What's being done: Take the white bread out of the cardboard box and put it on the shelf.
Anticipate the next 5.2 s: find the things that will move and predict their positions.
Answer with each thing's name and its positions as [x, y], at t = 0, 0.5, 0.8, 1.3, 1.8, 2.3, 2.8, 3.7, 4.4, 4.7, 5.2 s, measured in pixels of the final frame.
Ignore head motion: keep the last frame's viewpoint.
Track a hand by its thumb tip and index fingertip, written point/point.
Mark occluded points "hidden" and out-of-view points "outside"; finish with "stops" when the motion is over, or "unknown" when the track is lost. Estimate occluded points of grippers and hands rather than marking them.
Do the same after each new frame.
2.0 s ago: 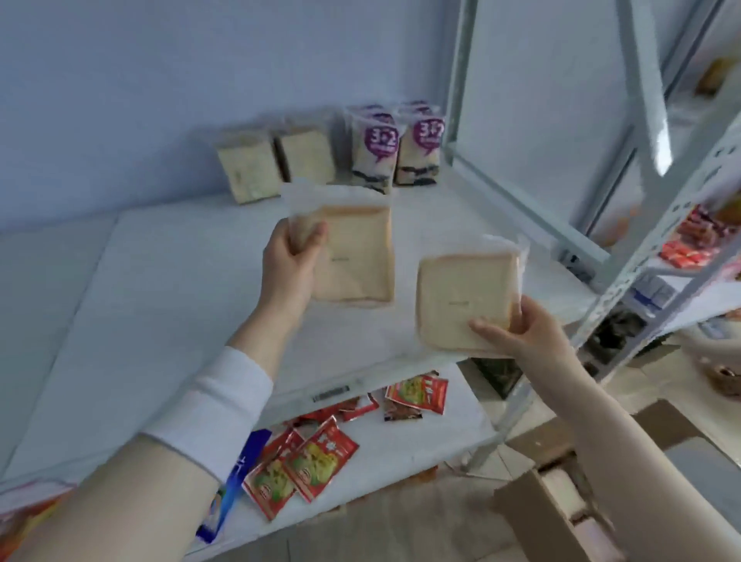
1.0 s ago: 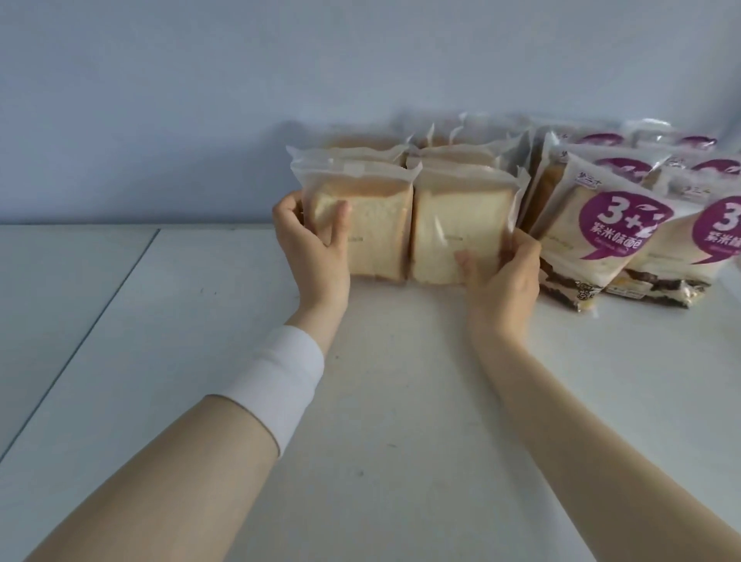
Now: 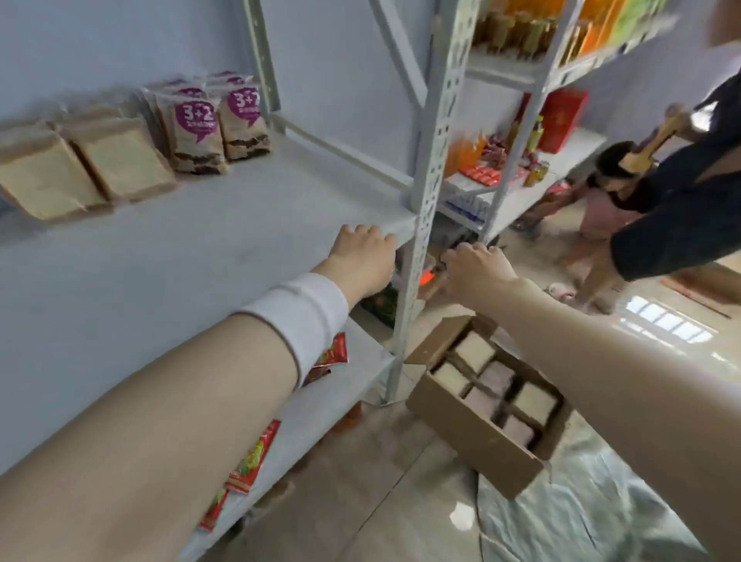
white bread packet: [474, 351] [474, 351] [474, 351] [476, 349] [473, 331] [450, 258] [119, 207] [44, 189] [22, 168] stops
white bread packet: [450, 378] [450, 378] [450, 378] [454, 382] [479, 380] [498, 316] [269, 207] [129, 164] [112, 141] stops
left hand: [387, 257]/[385, 238] [510, 341]/[504, 332] [482, 348]/[474, 339] [475, 352]/[463, 329] [470, 322]/[462, 318] [436, 241]/[428, 241] [81, 191]/[70, 192] [22, 180]/outside [333, 232]/[340, 218] [501, 317]/[503, 307] [497, 354]/[490, 345]
right hand: [445, 274]/[447, 256] [576, 382]/[577, 376] [515, 395]/[517, 394] [441, 386]/[451, 396] [476, 389]/[482, 399] [500, 333]/[498, 335] [276, 221]/[289, 216] [149, 183]/[168, 161] [390, 248]/[391, 225] [573, 350]/[574, 337] [553, 401]/[559, 400]

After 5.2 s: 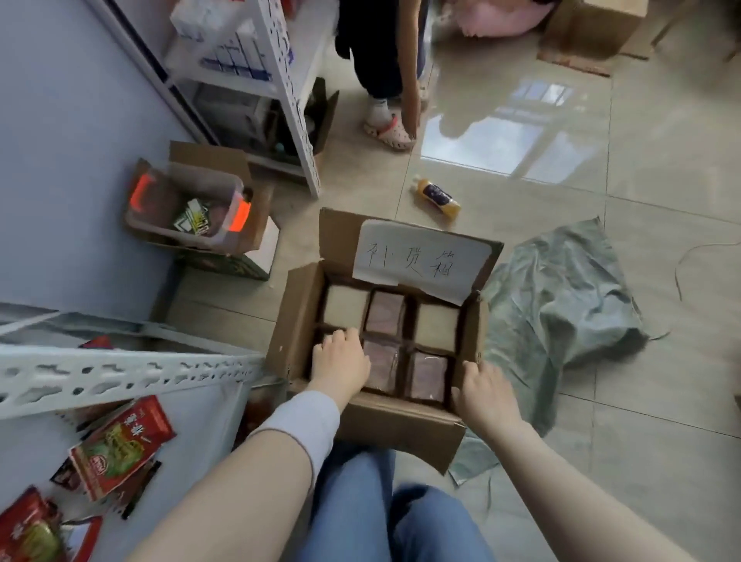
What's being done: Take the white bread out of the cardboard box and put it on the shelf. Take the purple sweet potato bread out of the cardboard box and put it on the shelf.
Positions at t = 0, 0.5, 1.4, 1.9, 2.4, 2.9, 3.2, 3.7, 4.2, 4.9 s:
white bread packet: [345, 307] [349, 307] [307, 396] hidden hidden hidden hidden hidden hidden hidden
white bread packet: [437, 327] [432, 323] [410, 397] hidden hidden hidden hidden hidden hidden hidden
left hand: [365, 352]/[354, 331] [352, 308]/[320, 296] [284, 389]/[258, 381] unknown
right hand: [460, 385]/[467, 368] [428, 338]/[461, 325] [407, 404]/[418, 396] unknown

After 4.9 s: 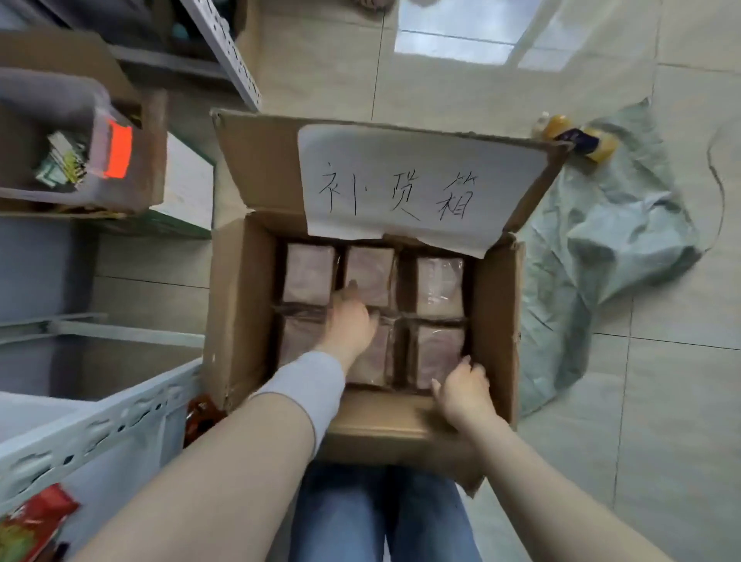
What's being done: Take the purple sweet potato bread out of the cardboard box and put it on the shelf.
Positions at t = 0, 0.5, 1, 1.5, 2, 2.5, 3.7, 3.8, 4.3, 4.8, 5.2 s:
purple sweet potato bread packet: [369, 275] [385, 280] [321, 308] hidden hidden hidden hidden hidden hidden hidden hidden
purple sweet potato bread packet: [439, 355] [430, 353] [475, 410] hidden hidden hidden hidden hidden hidden hidden hidden
left hand: [373, 309]/[351, 280] [383, 281]/[355, 259] [324, 316]/[277, 292] unknown
right hand: [433, 373]/[474, 351] [421, 363]/[460, 358] [459, 412]/[479, 398] unknown

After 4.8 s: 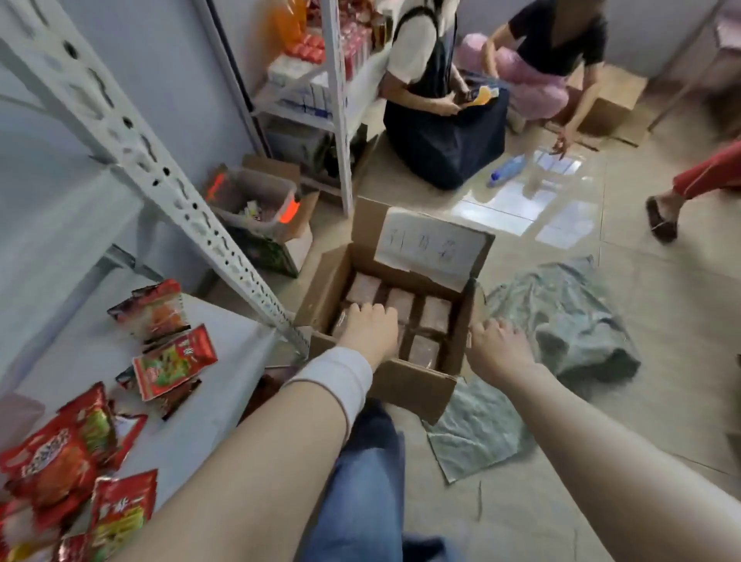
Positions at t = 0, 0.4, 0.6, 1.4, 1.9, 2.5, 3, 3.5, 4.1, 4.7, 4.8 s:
purple sweet potato bread packet: [387, 324] [387, 324] [385, 337] [382, 323] [260, 334] hidden hidden outside outside outside outside
purple sweet potato bread packet: [435, 314] [435, 314] [435, 314] [429, 319] [362, 332] outside outside outside outside outside outside
left hand: [390, 332]/[388, 316] [389, 331]/[377, 321] [386, 332]/[370, 316] [382, 317]/[369, 312] [235, 311]/[223, 308] unknown
right hand: [475, 341]/[475, 330] [432, 336]/[452, 333] [433, 324]/[452, 323] [427, 323]/[443, 329] [365, 348]/[371, 332] outside outside outside outside unknown

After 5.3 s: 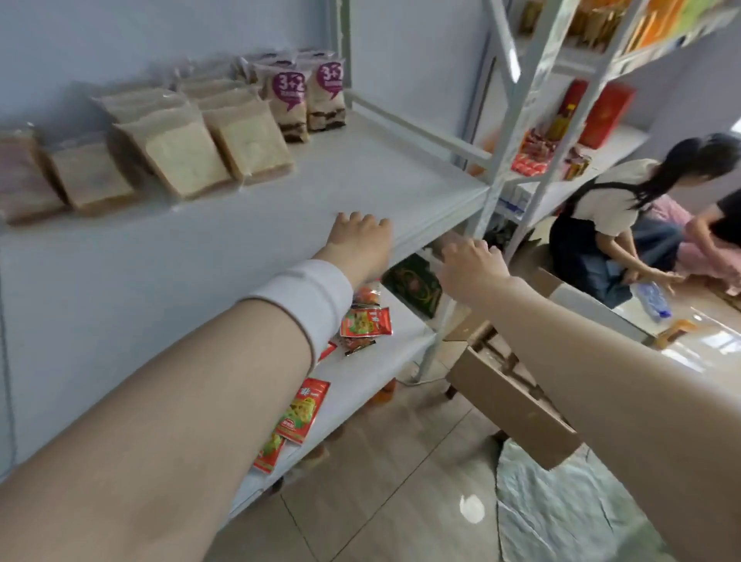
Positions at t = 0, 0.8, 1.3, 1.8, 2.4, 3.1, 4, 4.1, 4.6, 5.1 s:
purple sweet potato bread packet: [510, 333] [510, 333] [504, 340] [515, 338] [520, 270] [60, 299] [31, 206] [25, 206] outside outside
purple sweet potato bread packet: [526, 367] [526, 367] [526, 367] [536, 365] [550, 316] [176, 249] [92, 176] [85, 176] [81, 171] [81, 171]
left hand: [381, 244]/[379, 225] [540, 343]/[531, 336] [501, 345]/[491, 327] [515, 344]/[505, 327] [521, 252]/[509, 255] [17, 276]/outside outside outside [184, 222]/[181, 195] [555, 282]/[551, 264]
right hand: [441, 267]/[447, 249] [588, 384]/[592, 388] [524, 372]/[537, 382] [531, 364]/[542, 373] [557, 323]/[558, 323] [192, 261]/[200, 255] [113, 193]/[130, 160] [110, 197]/[126, 156] [249, 223]/[248, 187] [613, 313]/[614, 305]

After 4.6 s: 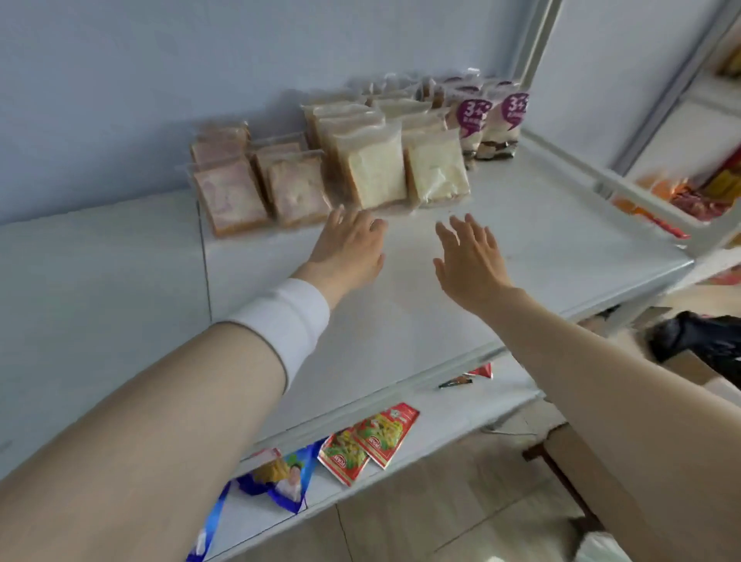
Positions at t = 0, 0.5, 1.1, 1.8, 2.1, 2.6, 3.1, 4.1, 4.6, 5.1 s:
purple sweet potato bread packet: [603, 438] [603, 438] [603, 438] [592, 448] [626, 425] outside [355, 261] [233, 208] [254, 217] hidden
purple sweet potato bread packet: [623, 478] [623, 478] [623, 478] [616, 476] [681, 481] outside [492, 240] [300, 190] [324, 204] hidden
left hand: [382, 244]/[380, 215] outside [670, 426]/[653, 409] [597, 443]/[587, 422] [628, 418]/[617, 406] [726, 282]/[697, 286] [327, 230]/[322, 236] [235, 206]/[177, 195] [470, 262]/[474, 238] outside
right hand: [435, 254]/[440, 217] outside outside [614, 476]/[624, 500] [669, 477]/[681, 497] outside [493, 271]/[506, 244] [316, 234]/[328, 190] [534, 289]/[539, 255] outside

